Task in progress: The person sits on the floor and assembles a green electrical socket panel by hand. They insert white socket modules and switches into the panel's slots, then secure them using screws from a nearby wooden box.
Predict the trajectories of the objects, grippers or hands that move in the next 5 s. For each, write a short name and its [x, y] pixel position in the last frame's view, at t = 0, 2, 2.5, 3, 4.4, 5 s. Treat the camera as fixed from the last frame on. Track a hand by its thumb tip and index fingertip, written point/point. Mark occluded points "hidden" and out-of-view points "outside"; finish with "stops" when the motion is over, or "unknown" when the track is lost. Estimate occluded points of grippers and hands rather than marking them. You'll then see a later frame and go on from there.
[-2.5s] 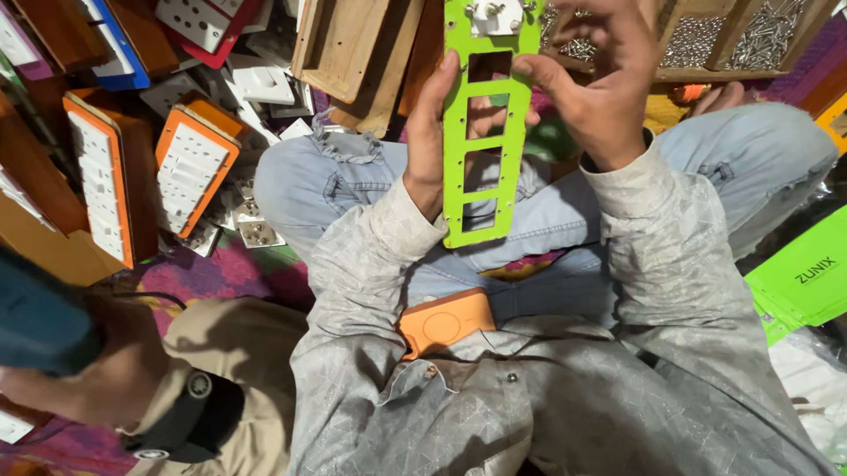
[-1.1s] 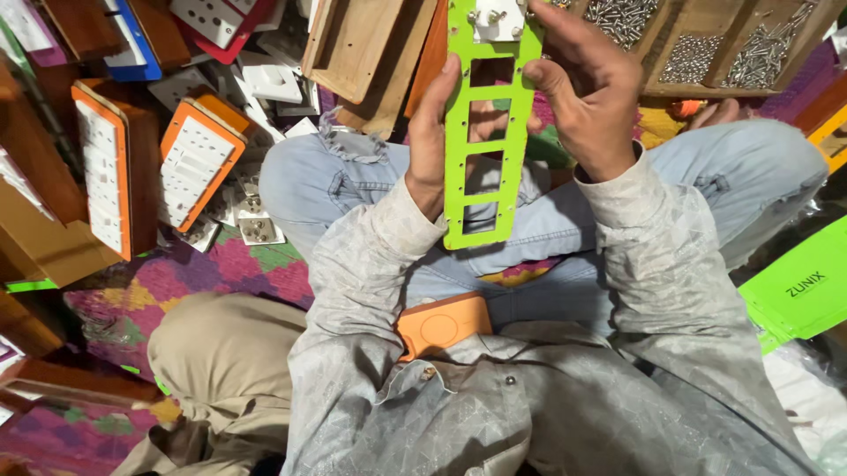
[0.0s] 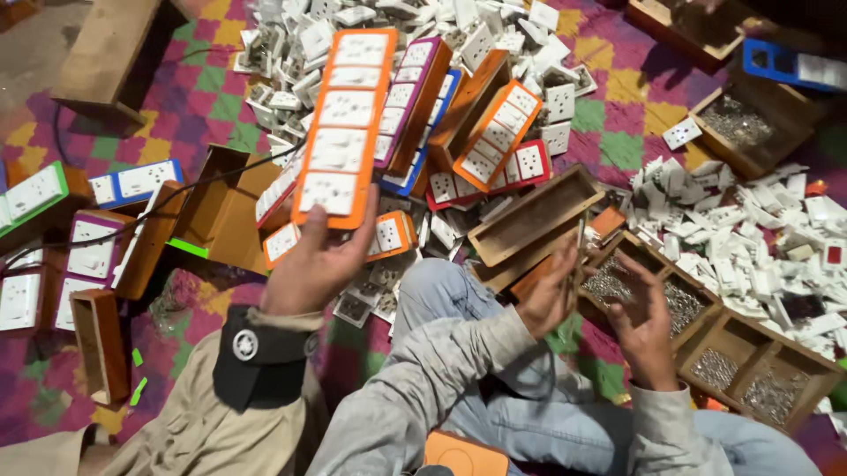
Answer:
green socket panel: [578, 262] [630, 284] [628, 283] [627, 284] [653, 308] [651, 300]
left hand: [574, 240]/[592, 225] [608, 288]/[588, 284] [608, 287]/[588, 284] [599, 283]/[582, 281] [619, 311]/[596, 291] [611, 303]/[602, 280]

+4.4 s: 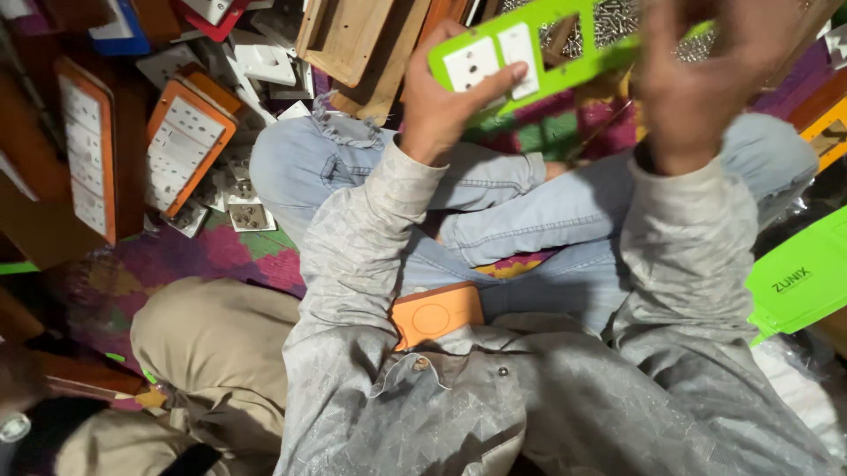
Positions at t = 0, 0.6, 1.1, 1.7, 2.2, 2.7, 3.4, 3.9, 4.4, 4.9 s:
green socket panel: [562, 42] [553, 43] [557, 46] [552, 38] [545, 41] [540, 69] [549, 20] [583, 43] [570, 47] outside
white switch module: [519, 59] [504, 62] [507, 65] [511, 57] [524, 60] [524, 86] [500, 40] [534, 51] [523, 53] [483, 32]
left hand: [518, 74]/[481, 54] [500, 79]/[479, 44] [505, 81]/[473, 57] [512, 71]/[470, 60] [519, 86]/[484, 69] [525, 94]/[502, 73] [505, 58]/[477, 34] [528, 104]/[539, 15] [533, 95]/[518, 24] [524, 68]/[469, 13]

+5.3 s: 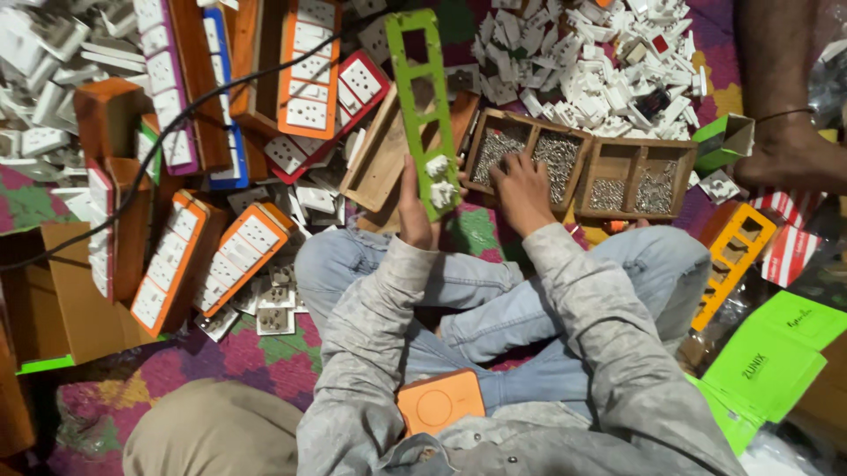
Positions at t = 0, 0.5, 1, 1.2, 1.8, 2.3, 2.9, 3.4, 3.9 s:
green socket panel: [423, 112] [435, 119] [456, 143] [454, 147] stops
white switch module: [437, 165] [445, 168] [460, 174] [459, 173] [460, 177] stops
left hand: [402, 157]/[447, 148] [407, 158]/[454, 147] [419, 169]/[455, 157] [417, 165]/[462, 156] [422, 167]/[455, 158] [414, 168]/[459, 160] stops
right hand: [494, 179]/[488, 167] [490, 167]/[494, 162] [496, 170]/[502, 161] [487, 172]/[491, 160] [478, 179]/[482, 169] [472, 182]/[487, 168] stops

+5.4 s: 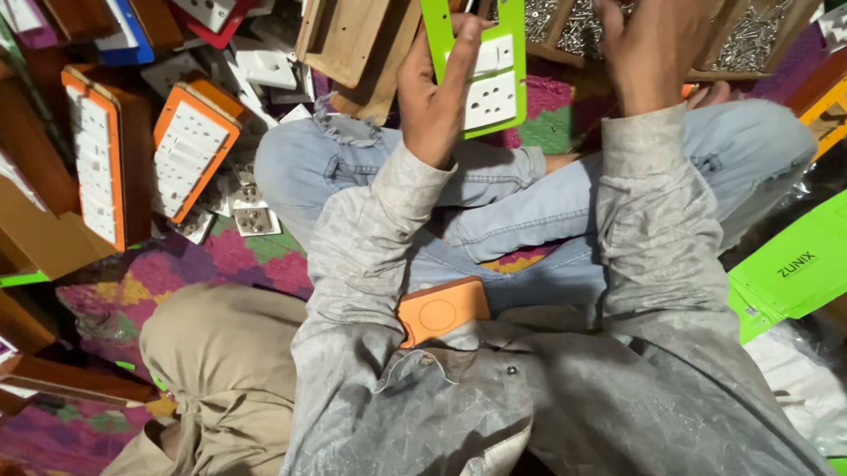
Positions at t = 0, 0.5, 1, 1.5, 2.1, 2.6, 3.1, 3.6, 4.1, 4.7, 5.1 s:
green socket panel: [474, 16] [467, 17] [467, 13] [467, 8] [473, 14] [487, 15] [498, 17] outside [522, 74] [427, 53] [452, 62]
white switch module: [487, 56] [483, 58] [484, 58] [484, 52] [489, 58] [490, 61] [497, 66] [478, 16] [568, 83] [405, 3] [443, 15]
left hand: [469, 37]/[480, 31] [467, 38]/[474, 31] [470, 40]/[477, 32] [474, 32]/[476, 25] [477, 36]/[481, 25] [486, 42]/[483, 22] [496, 43]/[490, 32] [462, 28]/outside [533, 119]/[577, 49] [373, 35]/outside [386, 35]/[462, 12]
right hand: [608, 4]/outside [612, 3]/outside [604, 9]/outside [583, 7]/outside [512, 43]/[521, 42] [504, 57]/[518, 49] [513, 59]/[568, 47] [530, 30]/[537, 44] [648, 10]/[640, 45] [537, 27]/[544, 16] [524, 24]/[527, 17]

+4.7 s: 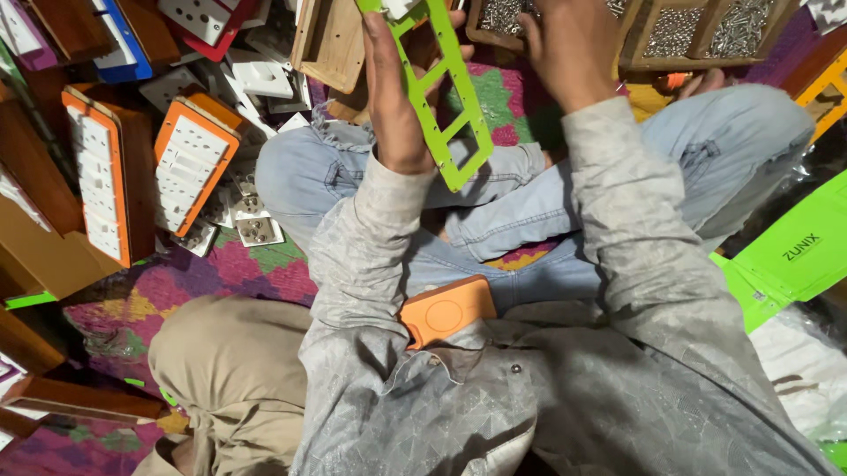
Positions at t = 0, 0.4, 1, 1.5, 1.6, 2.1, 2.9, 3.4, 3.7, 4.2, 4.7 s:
green socket panel: [423, 53] [449, 61] [466, 54] [477, 59] [478, 60] [485, 67] [470, 60] [473, 62] [482, 66] [486, 71] [488, 70]
white switch module: [400, 5] [437, 15] [465, 6] [477, 14] [480, 14] [488, 23] [466, 14] [470, 16] [483, 22] [488, 25] [491, 24]
left hand: [370, 38]/outside [382, 38]/[457, 11] [409, 26]/[469, 4] [416, 22]/[484, 10] [418, 22]/[487, 10] [424, 27]/[495, 19] [402, 25]/[480, 16] [411, 25]/[482, 13] [417, 31]/[493, 23] [421, 33]/[500, 30] [425, 33]/[501, 32]
right hand: [530, 23]/[537, 11] [517, 21]/[520, 14] [510, 16]/outside [507, 16]/outside [508, 16]/[517, 2] [504, 22]/[532, 9] [500, 49]/[513, 2] [500, 41]/[514, 3] [512, 27]/[519, 10] [517, 26]/[527, 9] [513, 30]/[529, 5]

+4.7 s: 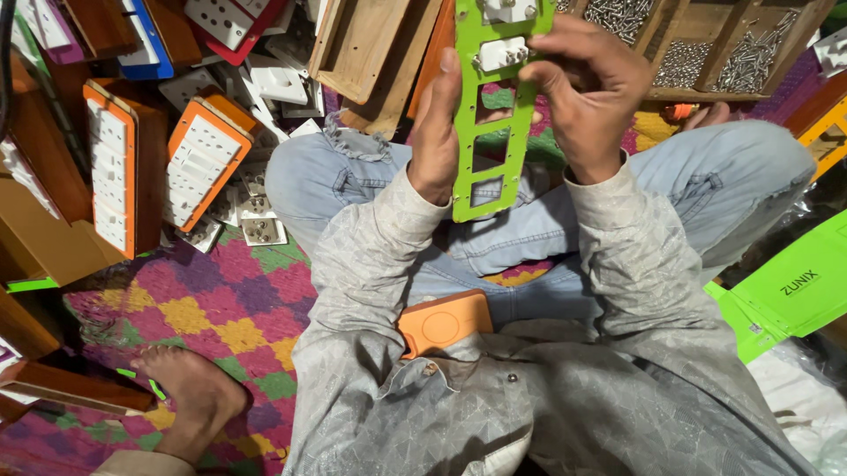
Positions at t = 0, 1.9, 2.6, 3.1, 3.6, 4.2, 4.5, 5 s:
green socket panel: [498, 97] [478, 88] [482, 85] [485, 88] [488, 87] [488, 88] [489, 91] [478, 86]
white switch module: [503, 53] [475, 45] [485, 39] [490, 43] [491, 43] [494, 44] [496, 48] [479, 39]
left hand: [438, 58]/[512, 60] [417, 51]/[489, 49] [425, 49]/[498, 46] [428, 48]/[501, 51] [429, 51]/[499, 46] [431, 48]/[505, 49] [431, 55]/[503, 51] [418, 50]/[479, 31]
right hand: [524, 61]/[541, 38] [551, 48]/[549, 38] [534, 49]/[548, 33] [517, 49]/[526, 31] [517, 49]/[529, 35] [520, 49]/[533, 36] [514, 55]/[536, 43] [496, 76]/[513, 50]

